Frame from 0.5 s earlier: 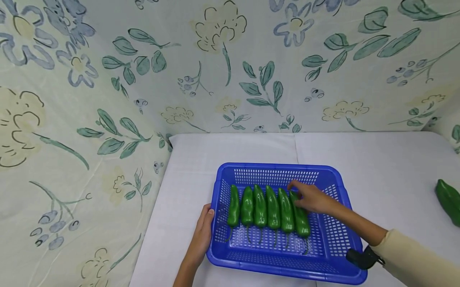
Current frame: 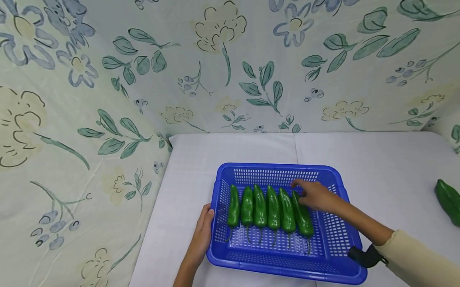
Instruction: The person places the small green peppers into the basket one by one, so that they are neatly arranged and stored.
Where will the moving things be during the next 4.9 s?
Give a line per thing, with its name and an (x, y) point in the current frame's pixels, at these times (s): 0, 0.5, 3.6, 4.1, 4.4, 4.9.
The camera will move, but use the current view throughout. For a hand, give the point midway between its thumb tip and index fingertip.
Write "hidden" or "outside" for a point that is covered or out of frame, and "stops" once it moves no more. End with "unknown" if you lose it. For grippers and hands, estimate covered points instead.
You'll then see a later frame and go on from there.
green pepper: (450, 202) (450, 202) hidden hidden hidden (380, 179)
right hand: (299, 196) (311, 182) unknown

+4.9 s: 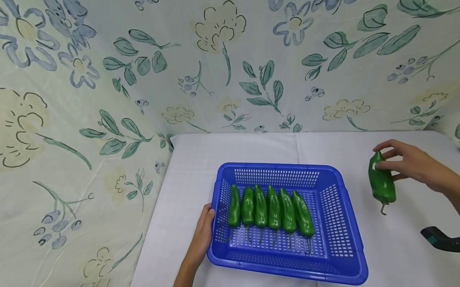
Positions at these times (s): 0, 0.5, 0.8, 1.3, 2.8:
green pepper: (382, 179) (350, 180) (332, 189) (316, 203) hidden
right hand: (380, 157) (344, 160) (325, 170) (308, 183) unknown

